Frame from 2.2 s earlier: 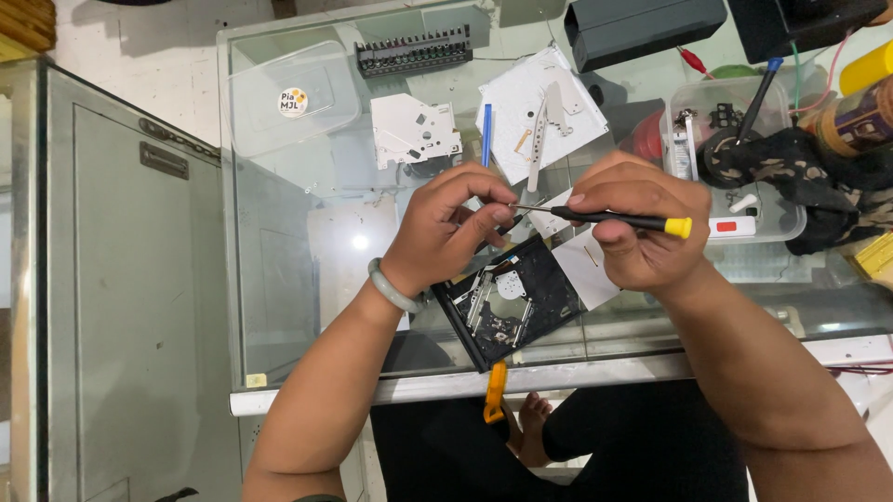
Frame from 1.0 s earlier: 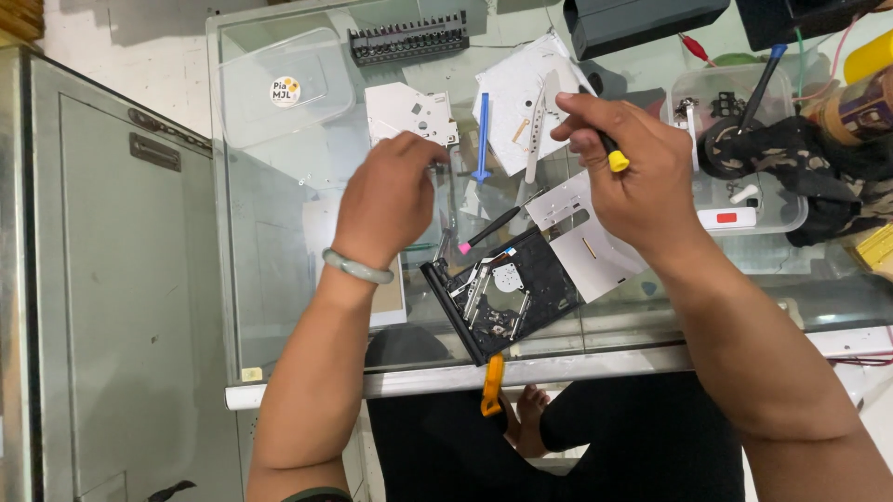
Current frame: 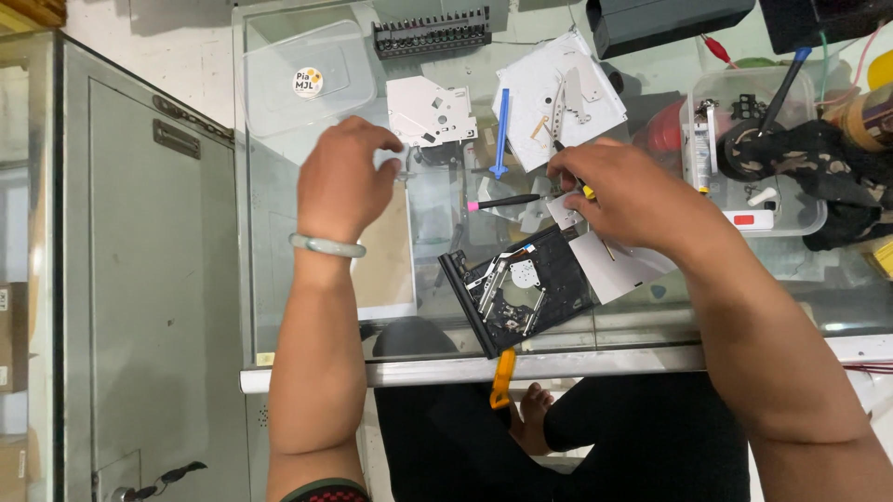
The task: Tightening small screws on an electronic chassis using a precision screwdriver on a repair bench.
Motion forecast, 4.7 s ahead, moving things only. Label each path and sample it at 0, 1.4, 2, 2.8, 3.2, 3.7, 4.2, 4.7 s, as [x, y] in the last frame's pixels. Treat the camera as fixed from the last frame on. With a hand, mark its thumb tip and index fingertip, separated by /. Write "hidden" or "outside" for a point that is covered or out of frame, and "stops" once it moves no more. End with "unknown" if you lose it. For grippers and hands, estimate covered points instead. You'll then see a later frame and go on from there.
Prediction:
black precision screwdriver with yellow cap: [572, 169] hidden hidden [632, 132] stops
black precision screwdriver with pink cap: [511, 201] [523, 207] [591, 157] [622, 145] [646, 150] [633, 155] [631, 152] [633, 162]
left hand: [391, 167]/[397, 156] [496, 198]/[499, 202] [507, 192]/[504, 181] [506, 179]/[524, 176] [508, 180]/[515, 140] [514, 188]/[524, 161] stops
right hand: [571, 199]/[557, 170] [591, 158]/[577, 148] [609, 129]/[604, 137] [611, 148]/[595, 143] [662, 166]/[638, 151] [640, 170]/[619, 164] [645, 167]/[621, 158] [620, 193]/[608, 184]

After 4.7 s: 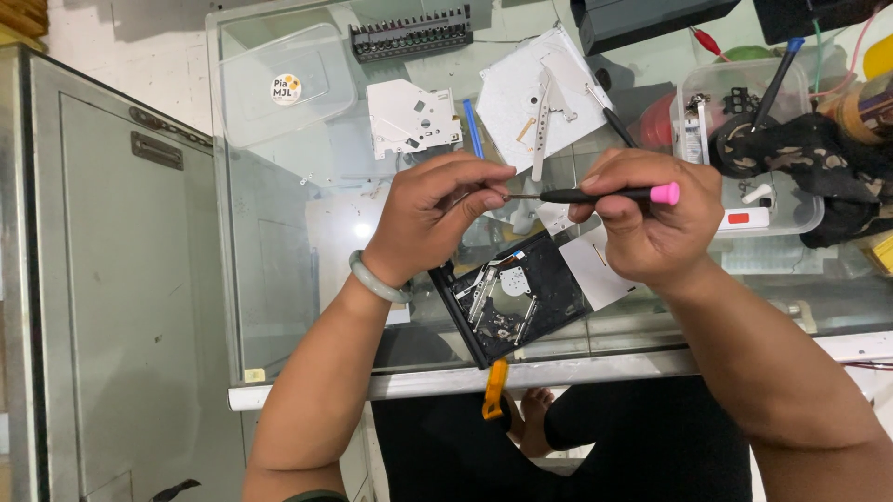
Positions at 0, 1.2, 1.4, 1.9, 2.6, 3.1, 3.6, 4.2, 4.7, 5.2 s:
black precision screwdriver with pink cap: [593, 195] [550, 218] [543, 216] stops
left hand: [503, 196]/[512, 170] [510, 213]/[519, 206] [512, 231]/[517, 229] [527, 251]/[527, 245] [528, 254]/[528, 246] [528, 252]/[526, 244] [527, 252]/[523, 244] [528, 254]/[521, 245] [528, 256]/[524, 245] [536, 265]/[537, 246]
right hand: [603, 201]/[592, 190] [546, 195]/[541, 219] [529, 209]/[524, 227] [526, 211]/[517, 228] [523, 217]/[515, 231] [522, 220]/[515, 237] [523, 221]/[517, 236] [522, 223]/[514, 237] [523, 224]/[512, 240] [523, 229]/[523, 236]

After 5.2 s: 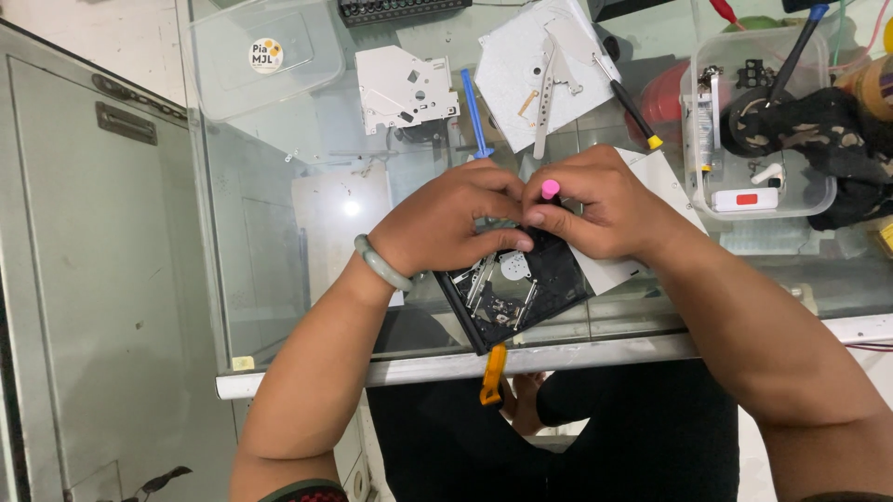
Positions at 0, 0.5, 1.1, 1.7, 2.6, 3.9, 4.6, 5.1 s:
black precision screwdriver with pink cap: [546, 199] [540, 186] [537, 182] [536, 182] [536, 181] [541, 221] [537, 235] [528, 254]
left hand: [538, 247]/[538, 227] [534, 231]/[537, 219] [532, 232]/[534, 222] [532, 233]/[534, 221] [533, 231]/[535, 220] [532, 261]/[519, 242] [534, 260]/[524, 243] [534, 272]/[526, 250]
right hand: [526, 209]/[525, 217] [520, 187]/[521, 198] [516, 181]/[519, 195] [515, 185]/[518, 201] [514, 182]/[518, 196] [510, 237]/[525, 239] [525, 240]/[511, 233] [511, 262]/[513, 252]

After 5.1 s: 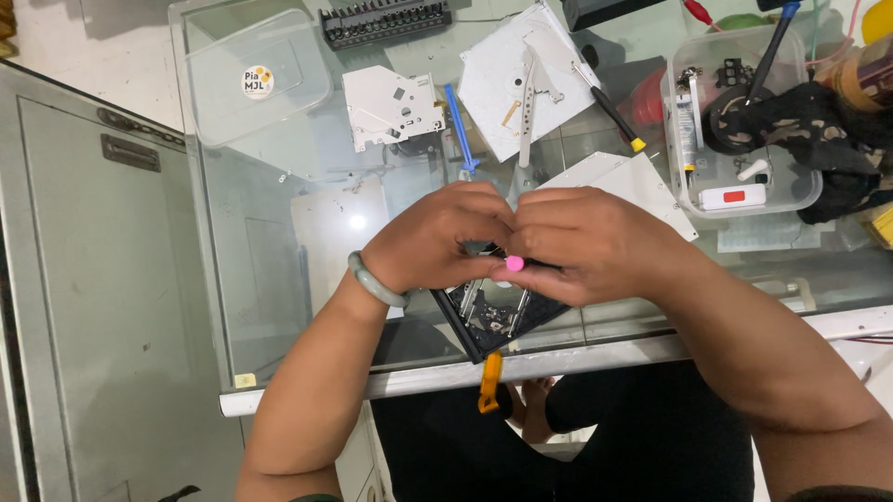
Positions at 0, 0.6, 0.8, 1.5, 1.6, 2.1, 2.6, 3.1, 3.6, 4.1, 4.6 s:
black precision screwdriver with pink cap: [513, 262] [515, 266] hidden hidden hidden hidden hidden hidden [517, 270] [585, 126] [610, 102]
left hand: [523, 280]/[515, 258] [525, 275]/[508, 256] [518, 264]/[496, 260] [514, 265]/[503, 259] [514, 261]/[503, 258] [517, 258]/[514, 265] [517, 273]/[508, 263] [521, 274]/[516, 260] [513, 270]/[514, 268] [266, 170]/[292, 154] [248, 180]/[259, 164]
right hand: [497, 272]/[499, 261] [492, 268]/[487, 265] [492, 268]/[470, 275] [498, 264]/[473, 276] [506, 254]/[492, 277] [503, 252]/[514, 269] [501, 270]/[488, 271] [509, 262]/[504, 280] [502, 265]/[509, 274] [596, 136]/[618, 120] [609, 106]/[634, 105]

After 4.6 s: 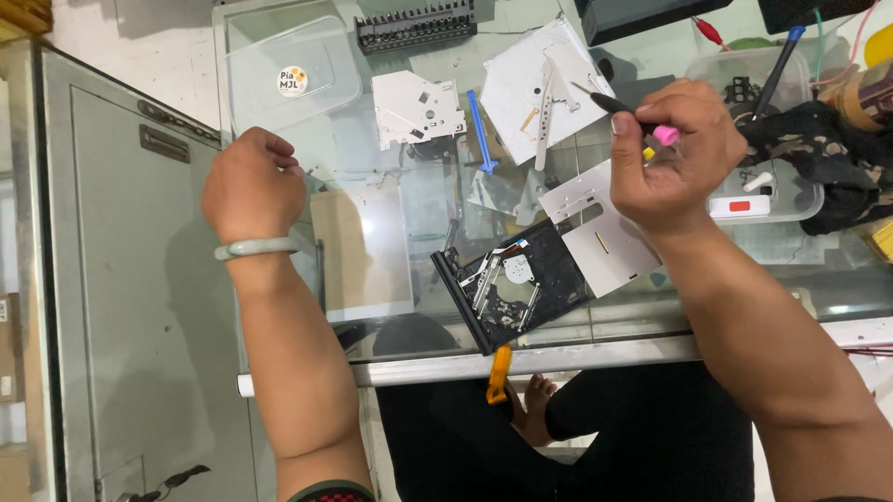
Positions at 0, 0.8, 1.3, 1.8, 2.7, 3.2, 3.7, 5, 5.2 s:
black precision screwdriver with pink cap: [624, 112] [642, 92] [655, 87] [614, 119] [562, 197] [562, 193] [575, 184] [561, 205] [564, 214]
left hand: [276, 174]/[286, 160] [302, 168]/[305, 158] [295, 163]/[300, 153] [448, 140]/[440, 104] [464, 177]/[466, 134] [474, 174]/[467, 132] [456, 160]/[453, 112] [357, 132]/[376, 130] [360, 136]/[379, 132]
right hand: [623, 115]/[646, 115] [660, 94]/[670, 88] [681, 91]/[689, 82] [639, 125]/[649, 118] [585, 206]/[600, 202] [583, 199]/[592, 199] [600, 189]/[609, 186] [554, 200]/[562, 194] [545, 217]/[555, 207]

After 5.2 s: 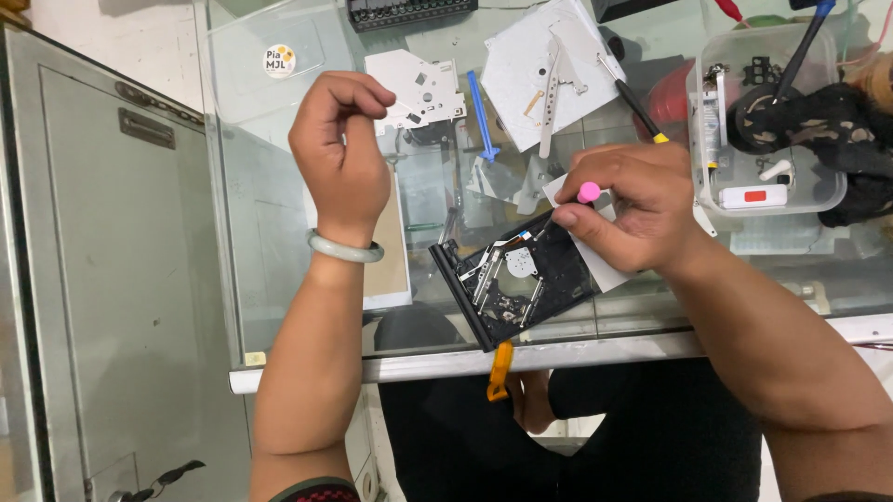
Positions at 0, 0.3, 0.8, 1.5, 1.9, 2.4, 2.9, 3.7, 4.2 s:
black precision screwdriver with pink cap: [576, 204] [561, 216] [548, 231] [543, 232] [542, 232] [554, 239] [571, 243] [580, 294] [555, 278]
left hand: [356, 118]/[376, 115] [461, 187]/[490, 196] [528, 273]/[531, 231] stops
right hand: [556, 208]/[565, 196] [539, 217]/[543, 228] [524, 236]/[537, 242] [525, 241]/[522, 241] [523, 242]/[518, 239] [532, 249]/[527, 248] [546, 246]/[545, 261] [536, 304]/[548, 306] [543, 286]/[539, 290]

